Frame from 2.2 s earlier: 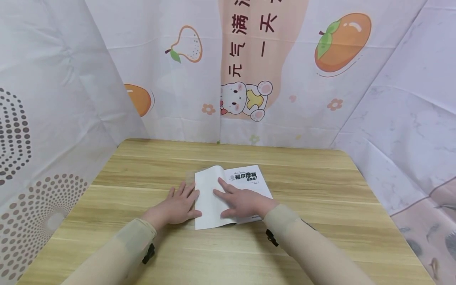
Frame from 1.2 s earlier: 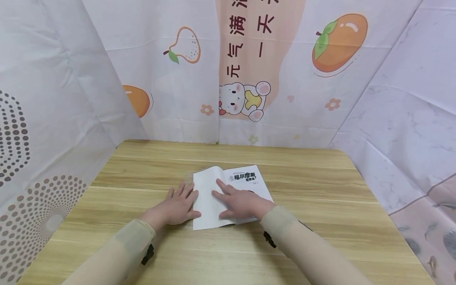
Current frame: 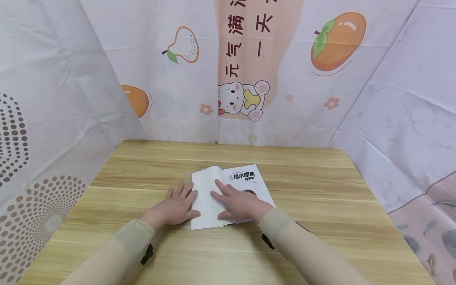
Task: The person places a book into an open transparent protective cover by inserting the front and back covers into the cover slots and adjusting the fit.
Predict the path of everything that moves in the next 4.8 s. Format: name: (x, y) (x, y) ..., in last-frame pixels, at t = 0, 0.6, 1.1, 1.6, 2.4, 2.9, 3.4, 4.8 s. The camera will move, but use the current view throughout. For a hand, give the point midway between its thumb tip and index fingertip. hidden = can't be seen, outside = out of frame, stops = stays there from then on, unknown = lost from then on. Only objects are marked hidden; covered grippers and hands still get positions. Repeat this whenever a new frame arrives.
right hand: (218, 206) (218, 207) (217, 207) (218, 207) (217, 209) (217, 209) (224, 204) (247, 198)

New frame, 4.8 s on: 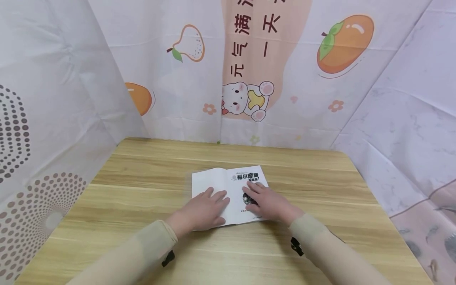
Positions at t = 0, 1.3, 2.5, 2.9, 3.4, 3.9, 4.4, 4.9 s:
left hand: (231, 211) (228, 208) (225, 208) (233, 200) (233, 197) (235, 198) (233, 198) (231, 195)
right hand: (249, 199) (263, 190) (262, 186) (250, 184) (240, 179) (240, 176) (237, 179) (235, 180)

